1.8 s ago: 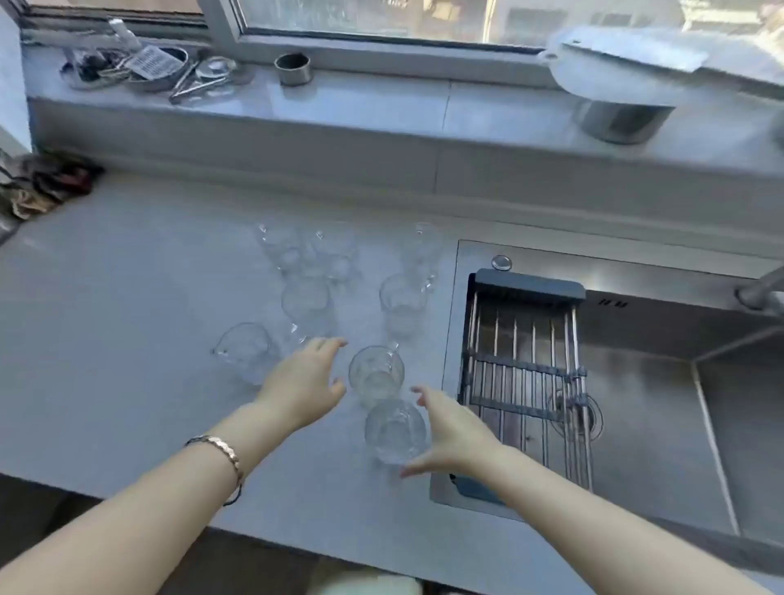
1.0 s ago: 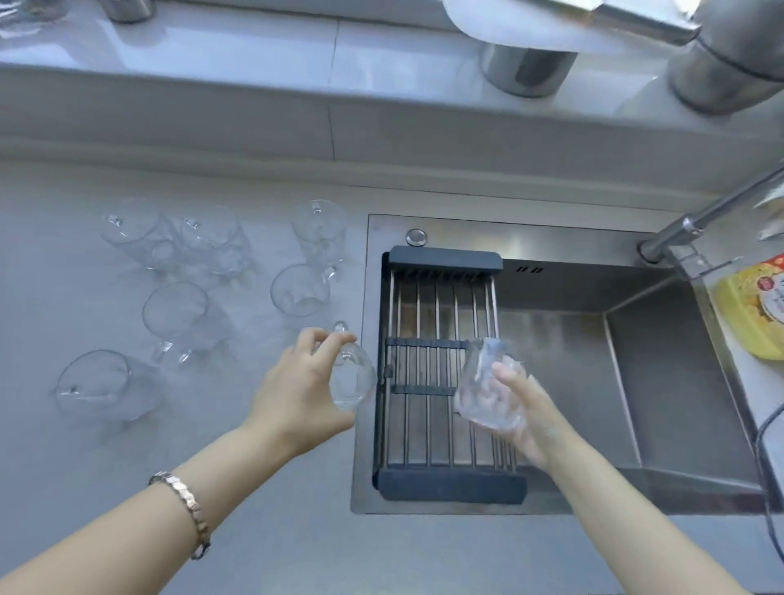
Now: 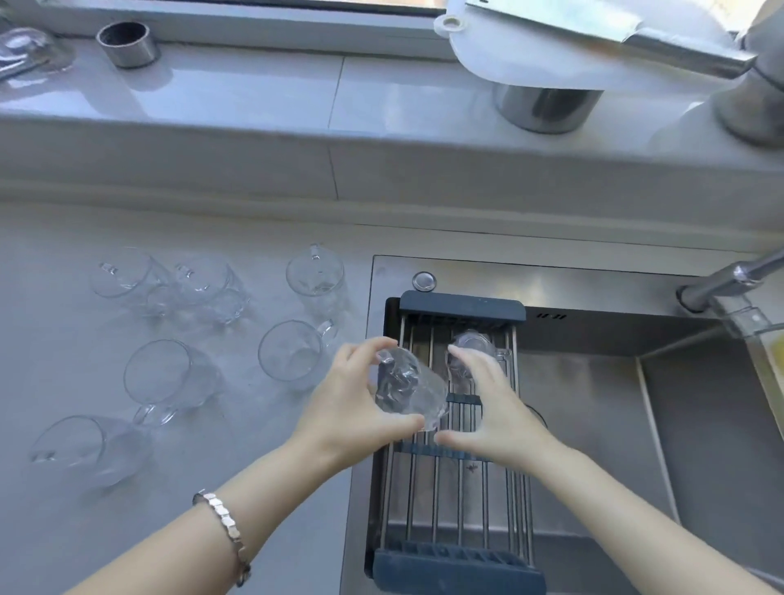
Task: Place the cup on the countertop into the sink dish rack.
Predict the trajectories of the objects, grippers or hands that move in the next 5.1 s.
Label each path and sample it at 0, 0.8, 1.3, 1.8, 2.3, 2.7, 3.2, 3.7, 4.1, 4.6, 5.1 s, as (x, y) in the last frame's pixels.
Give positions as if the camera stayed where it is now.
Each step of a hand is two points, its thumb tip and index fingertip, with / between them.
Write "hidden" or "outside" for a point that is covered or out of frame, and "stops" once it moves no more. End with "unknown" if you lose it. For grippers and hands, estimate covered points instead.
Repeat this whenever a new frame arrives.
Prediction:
clear glass mug: (410, 388) (423, 352) (418, 353) (424, 344) (426, 343) stops
clear glass mug: (317, 280) (317, 280) (317, 280) (317, 280) (318, 276) (436, 341) (484, 423) (458, 395) (475, 402) hidden hidden
clear glass mug: (294, 353) (294, 353) (294, 353) (294, 353) (305, 348) (294, 354) (353, 392) (350, 410) (412, 430) (464, 401) (414, 381)
left hand: (426, 416)/(412, 342) (393, 413)/(401, 387) (389, 413)/(398, 389) (378, 400)/(400, 385) (324, 371)/(294, 312) (317, 373)/(282, 319) (373, 422)/(342, 349) (372, 436)/(343, 361) (411, 408)/(385, 384) (431, 357)/(448, 394) (379, 459)/(398, 440)
right hand: (430, 432)/(438, 344) (445, 362)/(422, 315) (432, 361)/(417, 330) (438, 350)/(430, 297) (300, 308)/(332, 256) (419, 328)/(443, 309) (471, 450)/(492, 402) (445, 407)/(462, 370) (394, 494)/(415, 384) (467, 450)/(456, 366) (418, 405)/(417, 348)

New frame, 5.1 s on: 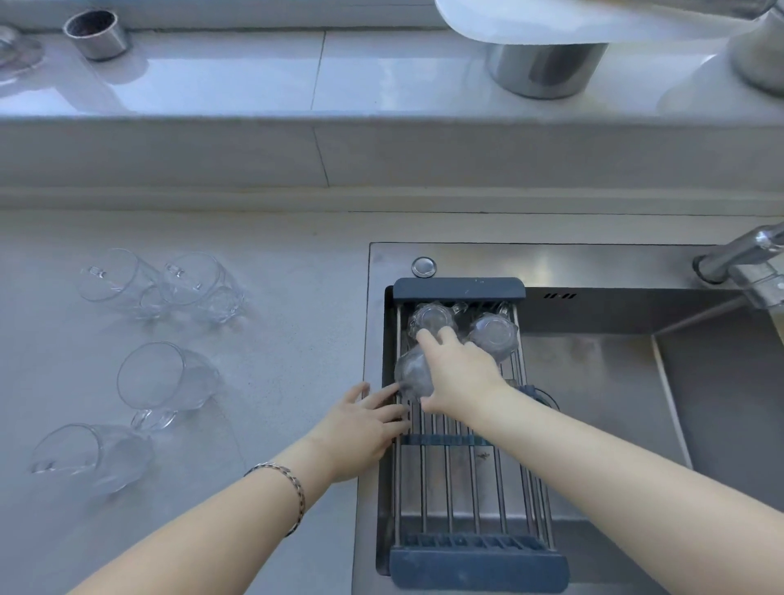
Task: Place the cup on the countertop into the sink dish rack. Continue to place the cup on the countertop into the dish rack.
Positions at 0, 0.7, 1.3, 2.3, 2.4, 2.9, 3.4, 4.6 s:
clear glass mug: hidden (469, 403) (470, 387) (482, 387) stops
clear glass mug: (202, 288) (202, 288) (202, 288) (237, 300) (279, 330) (522, 499) (489, 458) (511, 465)
clear glass mug: (167, 379) (167, 379) (167, 379) (171, 370) (170, 369) (317, 425) (383, 467) (434, 447)
left hand: (385, 454)/(404, 433) (394, 433)/(406, 409) (395, 436)/(405, 409) (186, 389)/(154, 346) (186, 390)/(152, 345) (332, 461)/(306, 375) (401, 504)/(383, 407) (333, 466)/(346, 452)
right hand: (422, 396)/(418, 337) (440, 429)/(453, 358) (458, 415)/(464, 360) (201, 309)/(253, 270) (252, 329)/(306, 296) (504, 496)/(488, 475) (468, 425)/(499, 424) (425, 457)/(440, 420)

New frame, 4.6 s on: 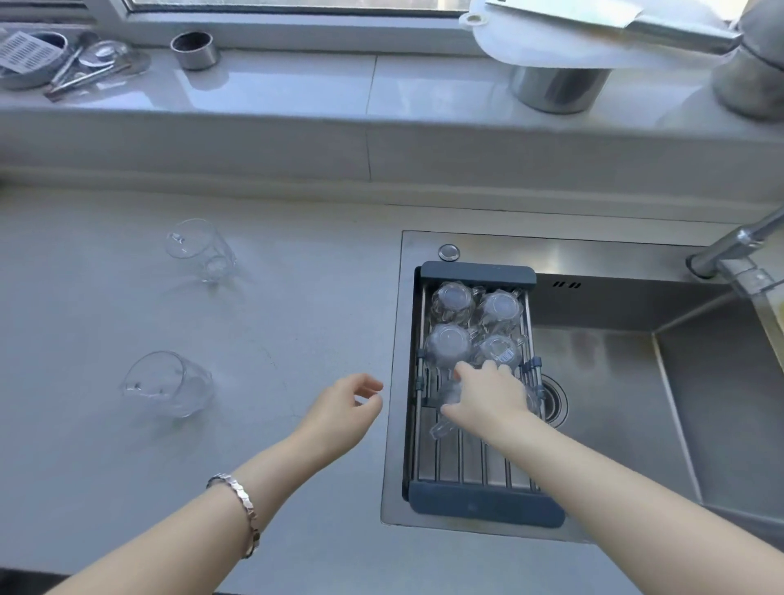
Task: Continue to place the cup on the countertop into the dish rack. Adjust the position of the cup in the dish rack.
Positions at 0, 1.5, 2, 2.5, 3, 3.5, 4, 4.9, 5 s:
clear glass mug: (200, 249) (209, 250) (423, 390) (550, 467) (501, 451) (500, 458) stops
clear glass mug: (168, 385) (165, 331) (306, 342) (421, 417) (400, 427) (447, 433) (448, 435) (445, 458) (447, 450)
left hand: (376, 391)/(385, 385) (156, 335)/(124, 283) (304, 368)/(291, 300) (447, 467)/(423, 381) (431, 472)/(397, 386) (462, 422)/(425, 400) (402, 424)/(407, 411) (397, 403)/(408, 400) (406, 389)/(414, 385)
right hand: (449, 400)/(461, 373) (181, 271)/(218, 236) (397, 369)/(410, 365) (566, 507)/(549, 444) (496, 476)/(494, 429) (455, 515)/(468, 409) (494, 481)/(447, 443) (470, 461)/(430, 419) (486, 428)/(467, 385)

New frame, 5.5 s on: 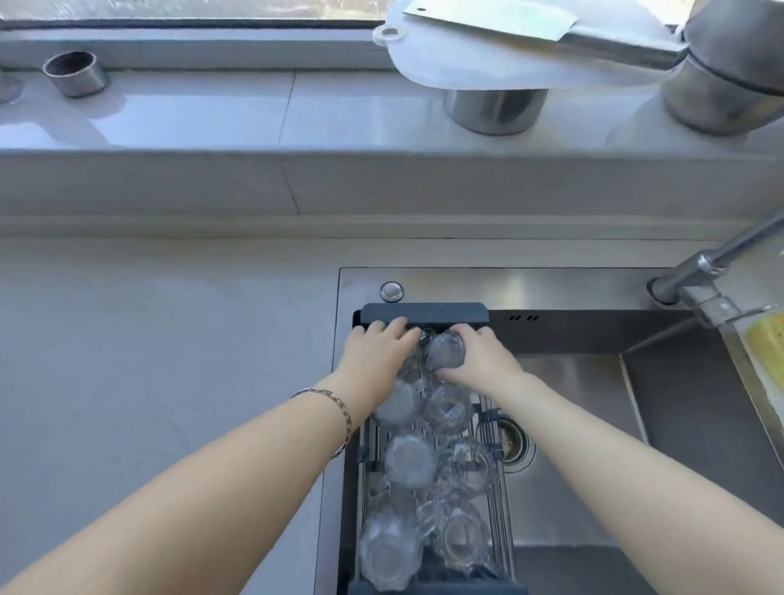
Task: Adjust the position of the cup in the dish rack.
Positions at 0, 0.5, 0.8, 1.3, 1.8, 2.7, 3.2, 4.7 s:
clear glass mug: (408, 359) (406, 356) (392, 349) stops
clear glass mug: (409, 462) (409, 462) (409, 462) (409, 462) (409, 462) (366, 448) (408, 456) (401, 463)
left hand: (382, 362)/(415, 318) (387, 361)/(416, 328) (404, 403)/(401, 362) (401, 415)/(399, 370) (391, 442)/(397, 388) (387, 456)/(345, 426) (419, 434)/(390, 412) (404, 479)/(407, 423)
right hand: (435, 371)/(450, 325) (426, 363)/(456, 325) (448, 386)/(477, 353) (431, 416)/(455, 370) (431, 415)/(459, 375) (454, 491)/(440, 431) (452, 493)/(444, 433) (456, 463)/(511, 465)

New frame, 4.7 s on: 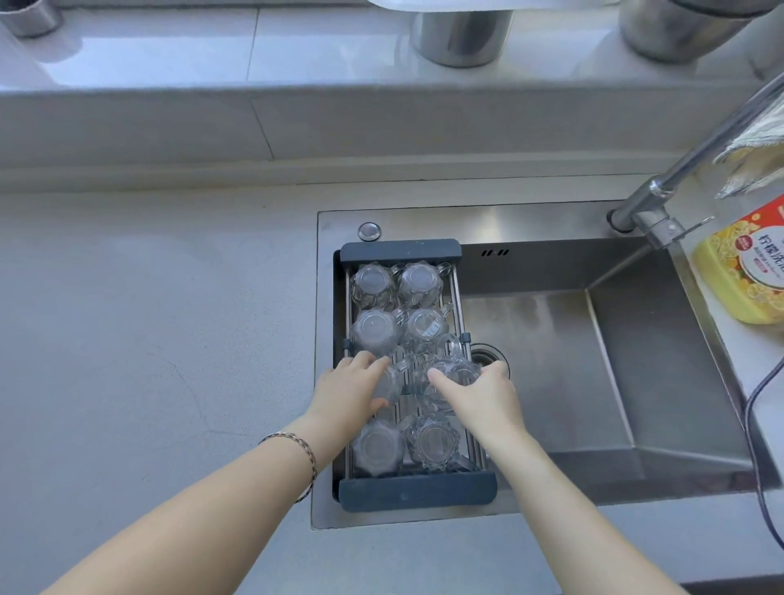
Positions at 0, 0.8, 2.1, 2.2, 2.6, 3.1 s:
clear glass mug: (451, 379) (430, 379) stops
left hand: (388, 394)/(389, 346) (381, 394)/(387, 344) (384, 458)/(386, 406) (385, 459)/(386, 405) (386, 457)/(387, 403) (387, 453)/(388, 398)
right hand: (432, 370)/(483, 373) (421, 398)/(450, 368) (451, 468)/(413, 413) (451, 462)/(415, 408) (428, 462)/(463, 415) (418, 463)/(444, 422)

